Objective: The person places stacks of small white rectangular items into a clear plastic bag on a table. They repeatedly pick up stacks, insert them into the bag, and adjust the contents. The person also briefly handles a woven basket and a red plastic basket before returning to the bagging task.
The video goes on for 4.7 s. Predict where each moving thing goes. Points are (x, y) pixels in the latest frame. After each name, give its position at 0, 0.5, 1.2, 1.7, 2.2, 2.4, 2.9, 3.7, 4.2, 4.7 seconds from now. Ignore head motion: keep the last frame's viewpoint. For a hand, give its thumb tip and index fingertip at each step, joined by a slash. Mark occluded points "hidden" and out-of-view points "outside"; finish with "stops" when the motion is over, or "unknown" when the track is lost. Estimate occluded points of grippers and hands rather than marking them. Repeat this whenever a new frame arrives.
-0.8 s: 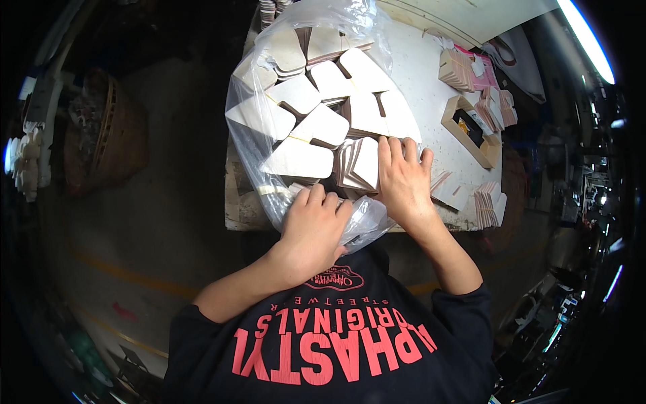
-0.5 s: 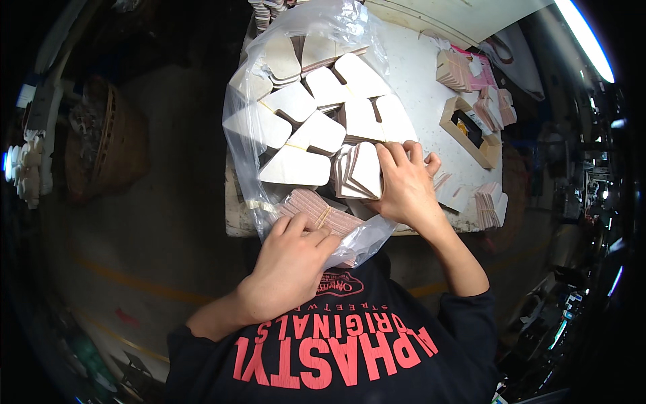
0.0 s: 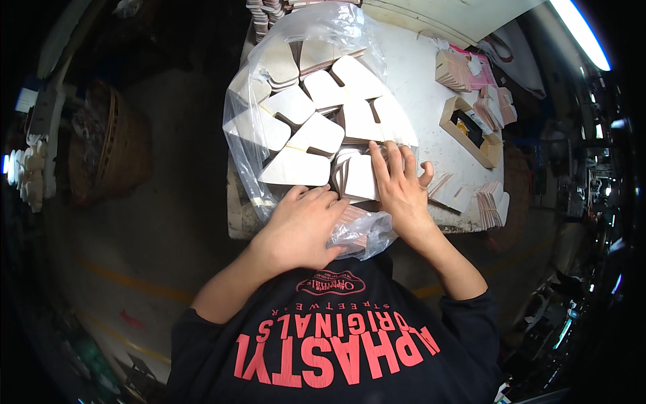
clear plastic bag: (315, 131) (322, 128) (333, 133) (337, 133) (337, 133) (339, 140) (331, 137) (320, 130) (328, 135) (381, 174)
banded stack of white notched cards: (363, 175) (372, 161) (381, 154) (382, 150) (380, 157) stops
banded stack of white notched cards: (492, 206) (492, 206) (492, 206) (492, 206) (492, 206) (492, 206) (490, 198) (484, 200) (487, 208) (477, 133)
left hand: (340, 245)/(345, 205) (361, 220)/(337, 208) (379, 205)/(377, 163) (355, 177)/(375, 136) (347, 210)/(367, 179) (333, 227)/(351, 195) (324, 236)/(342, 207) (318, 213)/(318, 210) (342, 208)/(341, 200) (421, 219)/(386, 91)
right hand: (388, 181)/(376, 146) (399, 174)/(378, 134) (410, 179)/(417, 159) (397, 175)/(402, 133) (413, 185)/(412, 169) (458, 185)/(467, 170) (476, 211)/(505, 210) (473, 206)/(502, 208) (482, 212)/(499, 212) (462, 201)/(496, 150)

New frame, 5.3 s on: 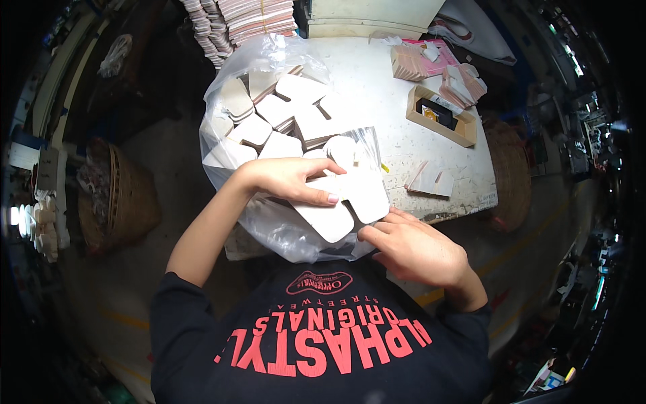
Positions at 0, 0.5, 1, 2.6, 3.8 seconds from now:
clear plastic bag: (291, 146) (285, 149) (273, 149) (283, 149) (294, 159)
banded stack of white notched cards: (341, 199) (343, 193) (346, 202) (335, 203) (355, 200)
left hand: (332, 200)/(339, 168) (343, 225)/(352, 170) (341, 230)/(355, 190) (323, 244)/(325, 231) (352, 219)/(355, 207)
right hand: (378, 256)/(367, 235) (359, 263)/(356, 243) (358, 254)/(351, 236) (354, 142)/(367, 180) (387, 192)/(389, 214)

